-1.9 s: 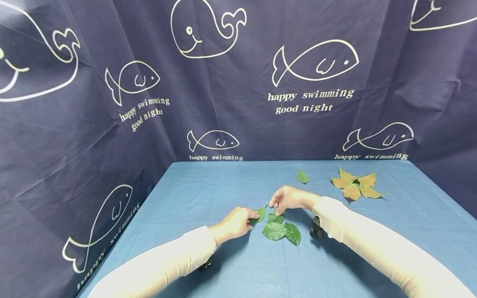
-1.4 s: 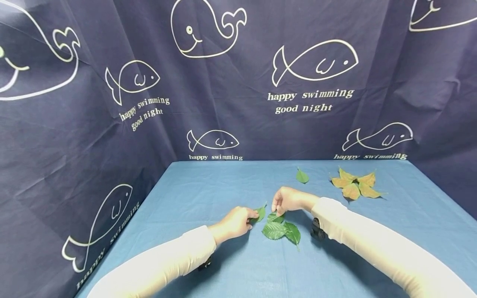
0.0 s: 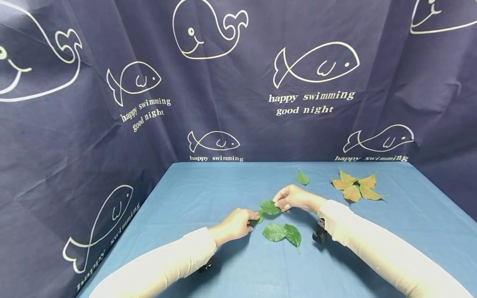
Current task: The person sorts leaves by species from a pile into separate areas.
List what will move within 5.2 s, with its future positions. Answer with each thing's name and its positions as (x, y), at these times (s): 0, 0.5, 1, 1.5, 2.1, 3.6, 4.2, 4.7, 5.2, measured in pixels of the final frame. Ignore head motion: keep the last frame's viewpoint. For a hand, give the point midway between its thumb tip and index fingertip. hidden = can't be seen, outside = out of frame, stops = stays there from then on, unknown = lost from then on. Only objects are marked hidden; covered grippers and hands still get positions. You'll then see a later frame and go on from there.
dark green serrated leaf: (270, 208) (272, 197) (278, 194) (300, 182) (308, 184) (308, 192) stops
right hand: (279, 206) (281, 197) (288, 193) (310, 184) (318, 187) (322, 188) (310, 201) (300, 213) (285, 221)

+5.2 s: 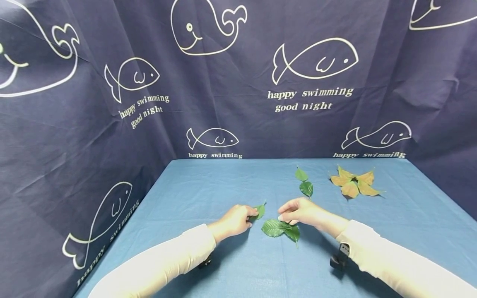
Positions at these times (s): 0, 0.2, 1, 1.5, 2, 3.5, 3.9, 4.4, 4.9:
broad green veined leaf: (273, 228) (272, 228) (274, 223) (275, 218) (274, 217) (288, 179) (287, 172) (290, 164) (289, 167)
right hand: (283, 217) (282, 223) (283, 229) (282, 224) (284, 224) (295, 183) (296, 173) (298, 166) (298, 169)

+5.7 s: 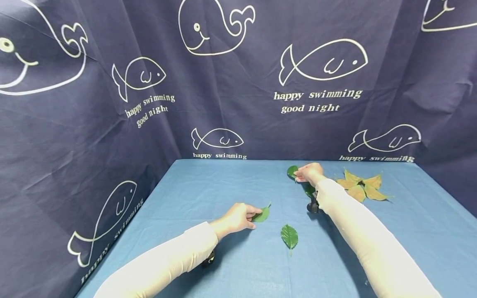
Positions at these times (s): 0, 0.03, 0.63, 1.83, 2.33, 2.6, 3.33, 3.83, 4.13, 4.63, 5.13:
oval green leaf with stem: (289, 237) (289, 237) (289, 237) (289, 237) (289, 237) (289, 237) (289, 239) (289, 240) (286, 236) (286, 226) (288, 218)
right hand: (302, 173) (302, 173) (311, 169) (314, 176) (295, 200) (289, 222) (292, 238) (292, 236) (291, 232) (291, 226) (294, 217)

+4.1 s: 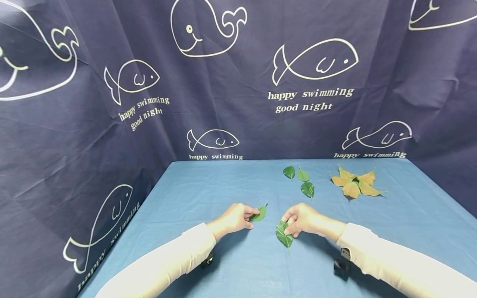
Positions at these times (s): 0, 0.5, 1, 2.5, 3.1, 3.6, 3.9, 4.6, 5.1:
oval green leaf with stem: (284, 234) (283, 224) (285, 216) (294, 188) stops
right hand: (288, 230) (289, 224) (291, 216) (302, 184) (303, 183) (311, 174) (308, 176) (280, 190) (270, 200)

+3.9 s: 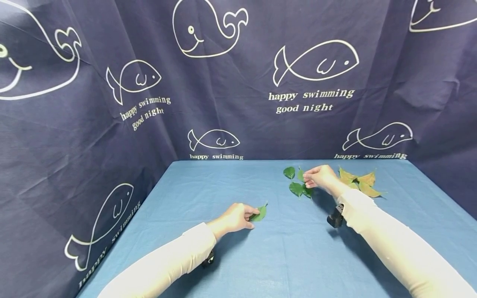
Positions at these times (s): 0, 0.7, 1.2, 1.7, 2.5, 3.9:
left hand: (262, 222) (262, 222) (262, 221) (262, 213) (264, 205) unknown
right hand: (308, 176) (280, 190) (270, 201) (269, 202) (272, 193) unknown

